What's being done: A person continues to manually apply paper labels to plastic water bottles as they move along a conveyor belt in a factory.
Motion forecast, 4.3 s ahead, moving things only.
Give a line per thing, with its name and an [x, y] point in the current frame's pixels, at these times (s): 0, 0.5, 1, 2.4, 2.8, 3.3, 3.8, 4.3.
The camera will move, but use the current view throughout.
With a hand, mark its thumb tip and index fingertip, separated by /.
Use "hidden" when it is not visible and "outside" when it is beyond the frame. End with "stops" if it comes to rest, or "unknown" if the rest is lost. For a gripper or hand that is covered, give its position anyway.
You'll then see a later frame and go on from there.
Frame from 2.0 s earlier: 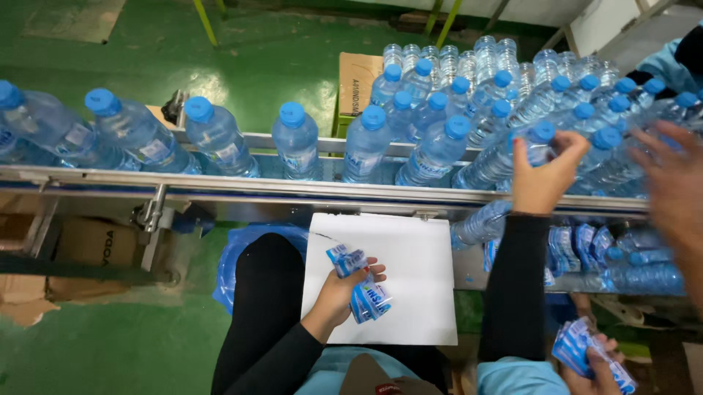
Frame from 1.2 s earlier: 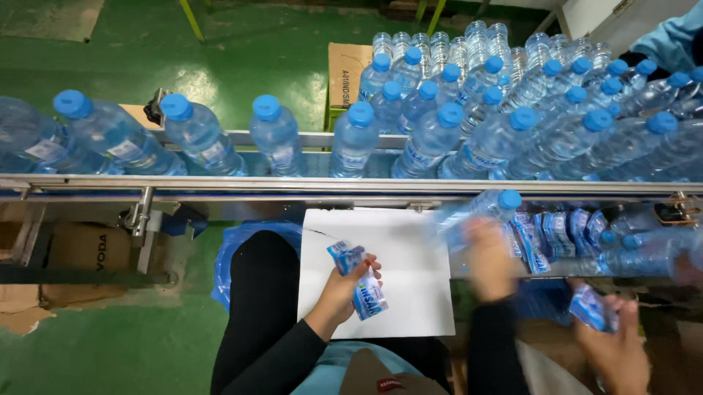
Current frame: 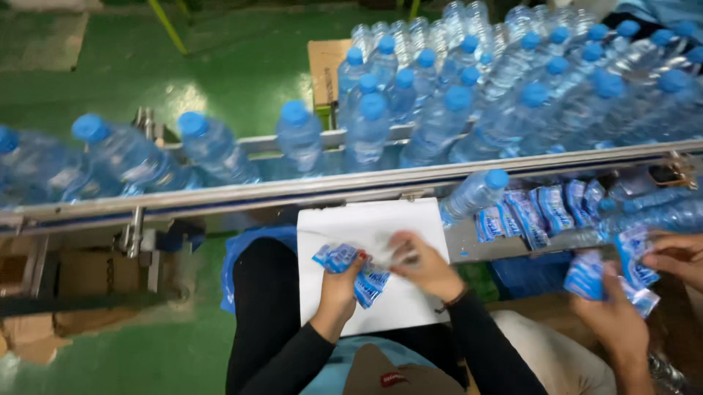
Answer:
blue sleeve label: [382, 257] [371, 265] [527, 98] [297, 175] stops
blue sleeve label: hidden hidden hidden [462, 193] [475, 127] [419, 143] stops
blue sleeve label: hidden hidden hidden hidden hidden [373, 276] [529, 148] [471, 129]
left hand: [366, 259]/[363, 255] [359, 263]/[357, 254] [351, 265]/[359, 261] [356, 268]/[363, 262] [355, 267]/[366, 258] [369, 263]/[363, 270] [356, 273]/[367, 262] [361, 270]/[369, 260]
right hand: [387, 275]/[393, 246] [381, 271]/[380, 271] [567, 86]/[557, 92] [485, 208]/[478, 206] [459, 127]/[512, 97] [374, 282]/[377, 276] [549, 150]/[538, 157] [442, 134]/[525, 99]

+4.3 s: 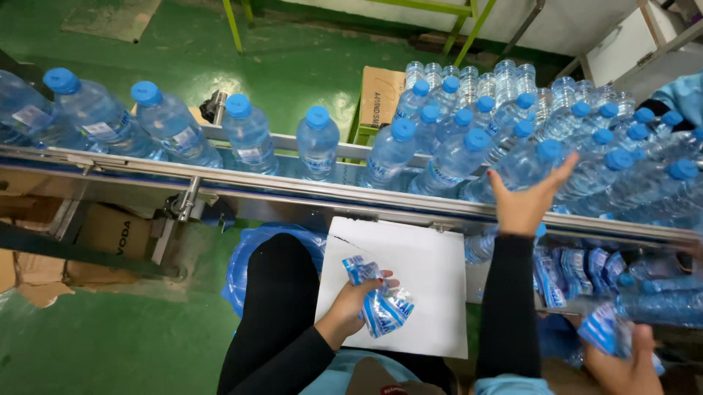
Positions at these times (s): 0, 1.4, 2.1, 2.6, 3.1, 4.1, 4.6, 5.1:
stack of blue labels: [377, 297] [364, 298] [363, 290] [342, 277] [451, 370] [307, 286] [347, 292] [339, 284]
blue sleeve label: [516, 178] [392, 173] [392, 173] [392, 173] hidden hidden hidden hidden
blue sleeve label: hidden [555, 168] [212, 144] stops
blue sleeve label: hidden hidden [388, 288] [480, 239] [454, 164] [277, 156] stops
blue sleeve label: hidden hidden hidden hidden hidden hidden [400, 257] [385, 138]
left hand: [383, 286]/[391, 279] [374, 289]/[382, 284] [379, 280]/[373, 280] [378, 284]/[371, 280] outside [327, 278]/[333, 272] [360, 278]/[362, 268] [343, 263]/[349, 260]
right hand: [492, 176]/[580, 162] [547, 166]/[577, 168] [379, 303]/[384, 290] [504, 252]/[500, 254] [459, 152]/[496, 139] [363, 204]/[413, 165] [426, 281]/[424, 280] [408, 173]/[456, 139]

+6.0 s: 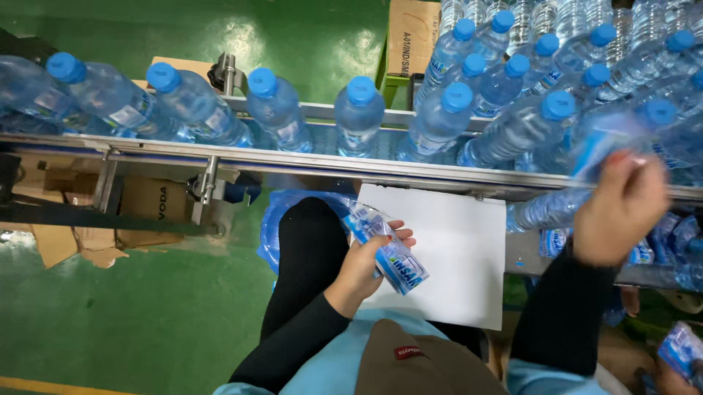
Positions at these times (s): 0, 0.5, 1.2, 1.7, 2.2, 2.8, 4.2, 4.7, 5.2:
stack of blue labels: [386, 250] [381, 247] [396, 261] [388, 264] [382, 267] [322, 248] [418, 285] [404, 269] [381, 256]
water bottle with blue cap: hidden [558, 134] [558, 134] [558, 134] [558, 134] [463, 214] [480, 292] outside outside
blue sleeve label: [604, 145] [624, 154] [624, 154] [624, 154] [624, 154] hidden hidden hidden hidden
blue sleeve label: hidden hidden outside [574, 204] [433, 232] hidden [436, 229] stops
left hand: [392, 242]/[401, 231] [385, 237]/[386, 234] [406, 251]/[412, 244] [396, 255]/[402, 249] [395, 258]/[399, 251] [377, 257]/[346, 215] [440, 327]/[445, 291] [428, 287]/[434, 267] [406, 264]/[406, 245]
right hand: [606, 165]/[599, 167] [455, 174]/[509, 153] outside [585, 218]/[578, 225] [422, 224]/[449, 206] [482, 225]/[495, 190] [460, 301]/[484, 260] outside outside

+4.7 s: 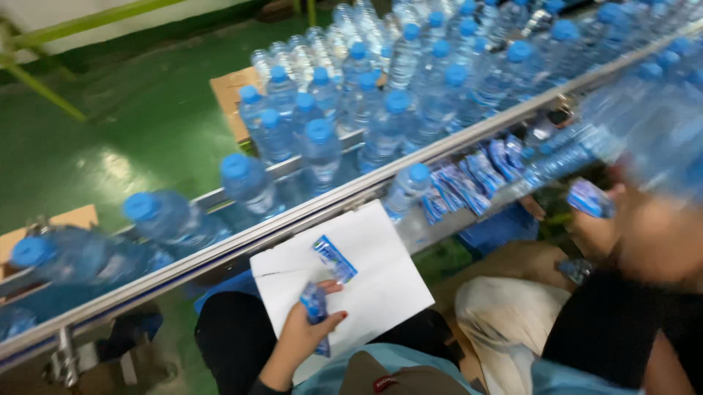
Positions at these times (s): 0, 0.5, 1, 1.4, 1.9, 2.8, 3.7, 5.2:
stack of blue labels: [316, 316] [293, 317] [300, 312] [297, 325] [294, 330] [283, 331] [285, 333] [311, 316]
water bottle with blue cap: [648, 126] [670, 179] outside hidden hidden hidden hidden hidden
blue sleeve label: [334, 259] [334, 259] [334, 259] [334, 259] [334, 259] [334, 259] [334, 259] [329, 298]
blue sleeve label: hidden hidden hidden hidden hidden [481, 111] [386, 137] hidden
left hand: [345, 319]/[342, 297] [318, 310]/[313, 291] [324, 307]/[317, 291] [318, 319]/[309, 302] [319, 321]/[311, 304] [287, 325]/[290, 301] [291, 320]/[289, 313] [316, 298]/[312, 293]
right hand: [602, 181]/[624, 170] [589, 223]/[597, 216] [637, 209]/[579, 196] [639, 220]/[599, 212] [562, 236]/[576, 238] [468, 122]/[481, 136] [341, 214]/[370, 190] [337, 302]/[329, 296]

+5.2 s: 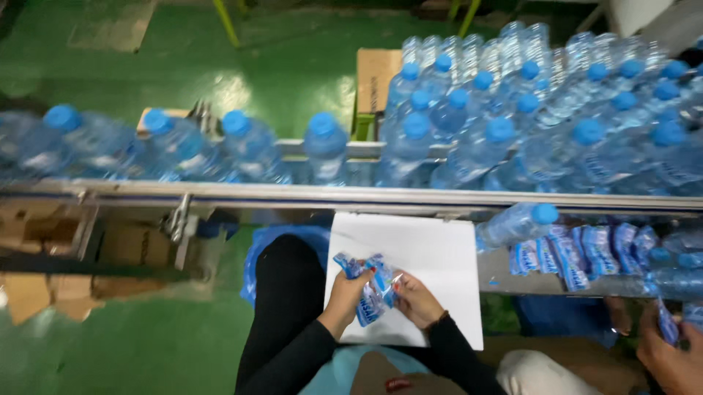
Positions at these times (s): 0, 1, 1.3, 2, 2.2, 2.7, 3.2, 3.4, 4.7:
blue sleeve label: [386, 281] [394, 284] [390, 286] [387, 283] [389, 282] [384, 288] [417, 271] [550, 219] hidden
left hand: [374, 274]/[372, 269] [382, 272]/[377, 265] [382, 269]/[374, 262] [374, 276]/[373, 264] [374, 274]/[373, 263] [371, 278]/[369, 266] [364, 281]/[368, 269] [362, 285]/[369, 273] [375, 288]/[374, 284]
right hand: [392, 288]/[385, 280] [392, 292]/[390, 282] [393, 293]/[391, 281] [398, 296]/[397, 285] [395, 295]/[395, 282] [387, 299]/[391, 290] [436, 275]/[436, 271] [576, 252]/[570, 243] [406, 279]/[404, 278]

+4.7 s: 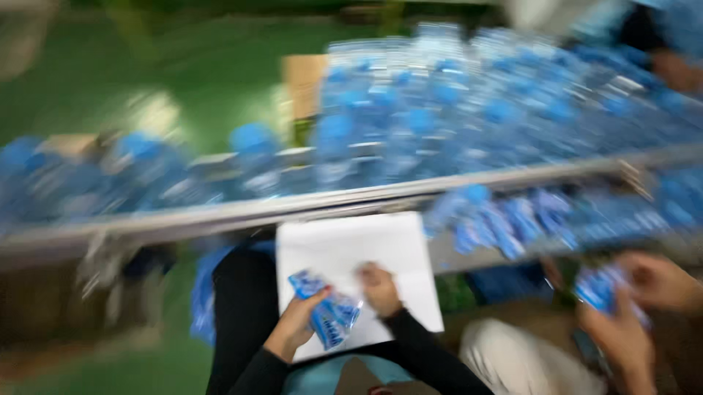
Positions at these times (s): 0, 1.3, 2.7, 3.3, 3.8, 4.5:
stack of blue labels: [324, 308] [345, 295] [312, 295] [294, 306] [295, 311] [276, 320]
blue sleeve label: hidden [351, 278] [504, 144] [190, 190] stops
left hand: [333, 296]/[332, 292] [356, 287]/[357, 279] [318, 285]/[322, 275] [298, 294]/[302, 287] [301, 297]/[300, 292] [292, 306]/[282, 282]
right hand: [362, 280]/[360, 279] [356, 273]/[357, 274] [503, 173]/[500, 177] [373, 188]/[431, 150] [334, 215]/[356, 191] [291, 311]/[298, 264]

